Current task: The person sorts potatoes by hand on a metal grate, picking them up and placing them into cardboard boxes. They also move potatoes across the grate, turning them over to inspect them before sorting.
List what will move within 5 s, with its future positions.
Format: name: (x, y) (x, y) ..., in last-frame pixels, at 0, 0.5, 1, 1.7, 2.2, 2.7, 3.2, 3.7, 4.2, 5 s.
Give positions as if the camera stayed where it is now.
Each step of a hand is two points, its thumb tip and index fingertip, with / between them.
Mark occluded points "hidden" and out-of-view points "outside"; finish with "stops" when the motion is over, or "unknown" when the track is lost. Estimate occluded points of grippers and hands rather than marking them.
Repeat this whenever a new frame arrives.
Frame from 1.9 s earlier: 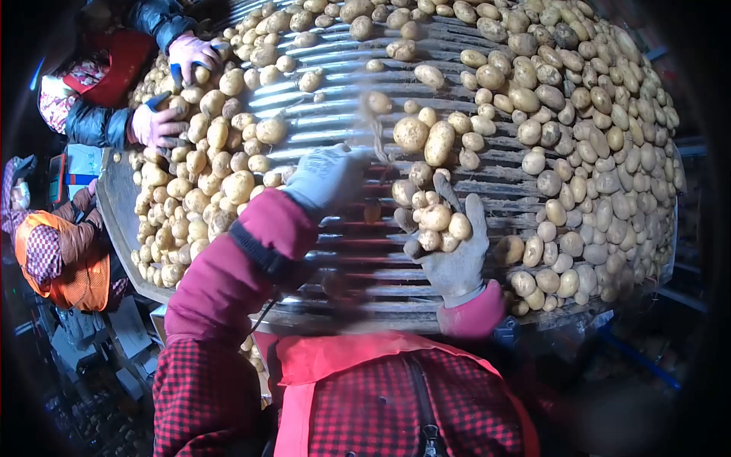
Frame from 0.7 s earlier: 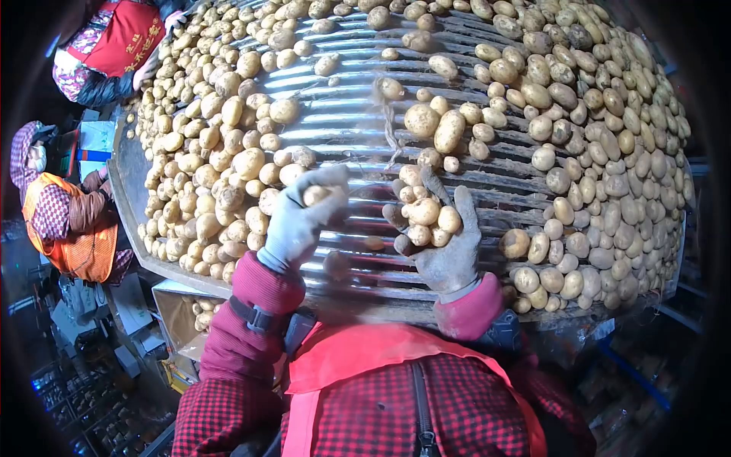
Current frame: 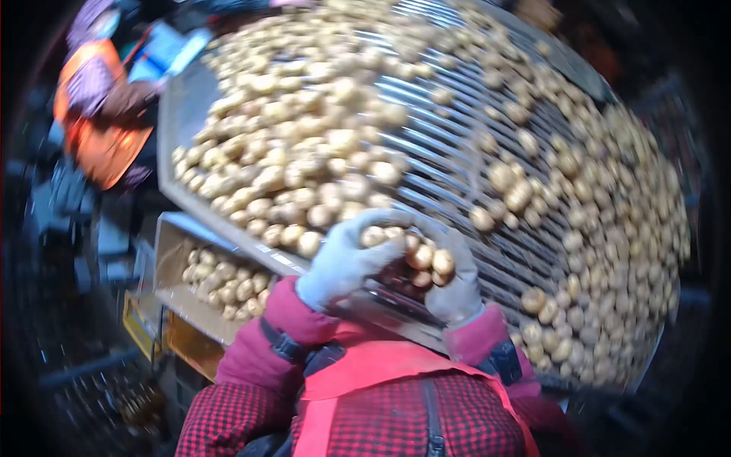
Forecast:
handful of small potatoes: (420, 256) (234, 313) (126, 310) hidden hidden hidden hidden hidden hidden hidden
handful of small potatoes: hidden hidden hidden hidden hidden hidden hidden (493, 92) (529, 155) (566, 269)
large oblong potato: (519, 195) (519, 195) (519, 195) (519, 195) (519, 195) (453, 187) (463, 191) stops
large round potato: (501, 176) (501, 176) (501, 176) (501, 176) (501, 176) (432, 160) stops
dirty gray scrap: (482, 171) (482, 171) (482, 171) (482, 171) (482, 171) hidden hidden hidden hidden (567, 240)
left hand: (404, 241)/(408, 221) (221, 311)/(218, 294) (130, 317)/(118, 317) (242, 259)/(219, 234) (299, 230)/(288, 199) (300, 230)/(289, 201) (299, 228)/(290, 202) (300, 228)/(291, 202) (302, 233)/(289, 203) (337, 224)/(349, 193)
right hand: (452, 235)/(415, 223) (230, 287)/(226, 292) (123, 294)/(135, 298) (314, 262)/(315, 243) (487, 207)/(500, 186) (510, 152)/(511, 141) (487, 105)/(490, 106) (497, 81)/(484, 78) (461, 151)/(464, 138) (588, 260)/(577, 247)

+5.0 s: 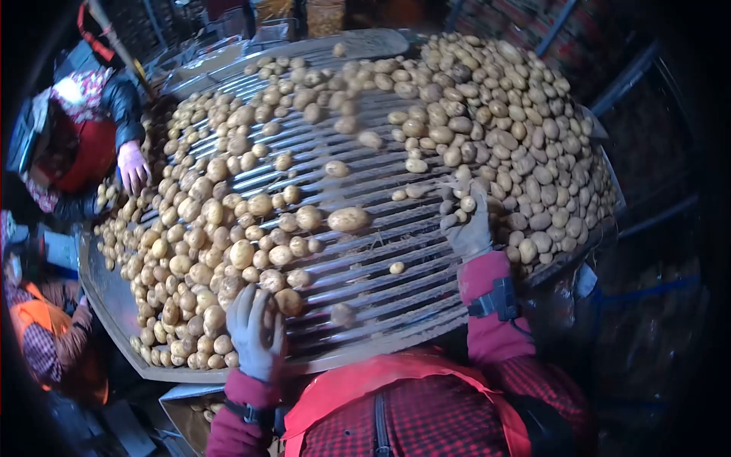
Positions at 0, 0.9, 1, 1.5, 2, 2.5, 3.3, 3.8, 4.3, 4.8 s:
handful of small potatoes: (464, 207) (438, 226) (432, 228) (432, 227) (435, 237) (433, 234) (446, 242) (452, 228) (471, 274) (452, 231)
dirty gray scrap: (450, 185) (436, 201) (433, 202) (429, 207) (425, 212) (420, 212) hidden hidden hidden hidden
left hand: (277, 317)/(266, 293) (358, 131)/(354, 116) (346, 128)/(342, 114) (428, 156)/(424, 140) (388, 151)/(390, 133) (370, 177)/(372, 163) (445, 219)/(452, 196) (412, 268)/(414, 248) (467, 208)/(472, 202) (429, 183)/(432, 169)
right hand: (475, 184)/(458, 185) (445, 206)/(422, 207) (441, 206)/(417, 210) (440, 211)/(417, 212) (449, 212)/(424, 216) (448, 205)/(416, 211) (430, 234)/(434, 219) (473, 204)/(445, 195) (481, 250)/(457, 252) (469, 207)/(441, 207)

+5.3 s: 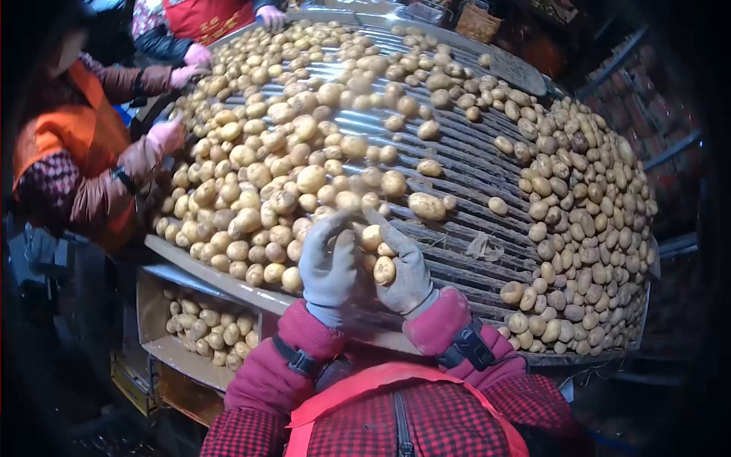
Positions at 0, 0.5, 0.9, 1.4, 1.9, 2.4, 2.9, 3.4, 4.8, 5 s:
handful of small potatoes: (377, 251) (317, 250) (265, 248) (203, 319) (205, 378) (124, 363) hidden hidden hidden hidden
left hand: (350, 237)/(344, 216) (336, 255)/(330, 228) (251, 257)/(232, 224) (211, 379)/(199, 370) (235, 412)/(227, 408) (233, 416)/(225, 409) (204, 348)/(188, 336) (316, 289)/(298, 240) (311, 74)/(308, 76) (305, 86)/(309, 79)
right hand: (367, 261)/(369, 215) (333, 218)/(309, 207) (258, 260)/(266, 215) (185, 289)/(177, 297) (183, 358)/(185, 367) (112, 345)/(121, 350) (197, 295)/(197, 266) (395, 293)/(402, 242) (442, 137)/(447, 121) (441, 137)/(448, 121)

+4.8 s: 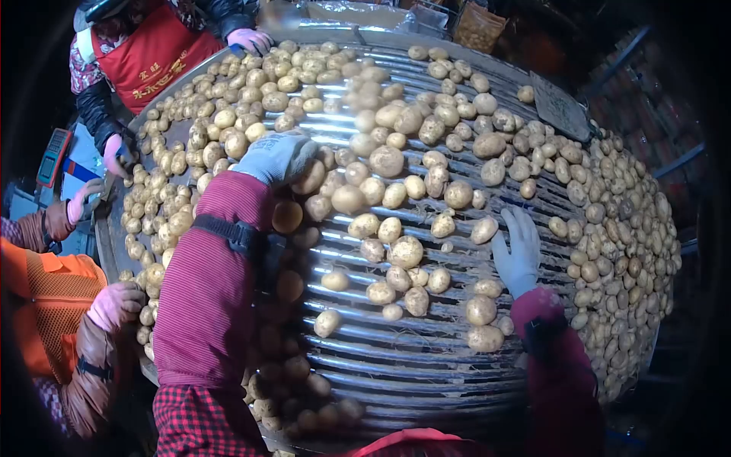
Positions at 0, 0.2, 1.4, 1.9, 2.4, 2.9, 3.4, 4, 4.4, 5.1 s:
large oblong potato: (485, 338) (485, 338) (485, 338) (485, 338) (485, 338) (485, 338) (485, 338) (485, 338) (468, 359) (408, 397)
large round potato: (481, 310) (481, 310) (481, 310) (481, 310) (481, 310) (481, 310) (481, 310) (481, 310) (443, 328) (383, 349)
blemished yellow potato: (306, 176) (308, 198) (195, 446) outside outside hidden hidden hidden hidden hidden
round tan potato: hidden hidden hidden hidden hidden hidden hidden hidden (316, 413) (349, 433)
left hand: (316, 154)/(311, 152) (310, 174)/(311, 155) (212, 453)/(176, 432) outside outside outside (289, 389)/(270, 373) (331, 263)/(333, 216) (316, 424)/(312, 380) (341, 441)/(351, 410)
right hand: (498, 236)/(505, 213) (497, 234)/(507, 213) (501, 218)/(505, 202) (490, 210)/(495, 195) (476, 212)/(481, 197) (499, 233)/(501, 218) (498, 252)/(509, 233) (499, 253)/(509, 234) (482, 270)/(482, 249) (476, 160)/(483, 135)

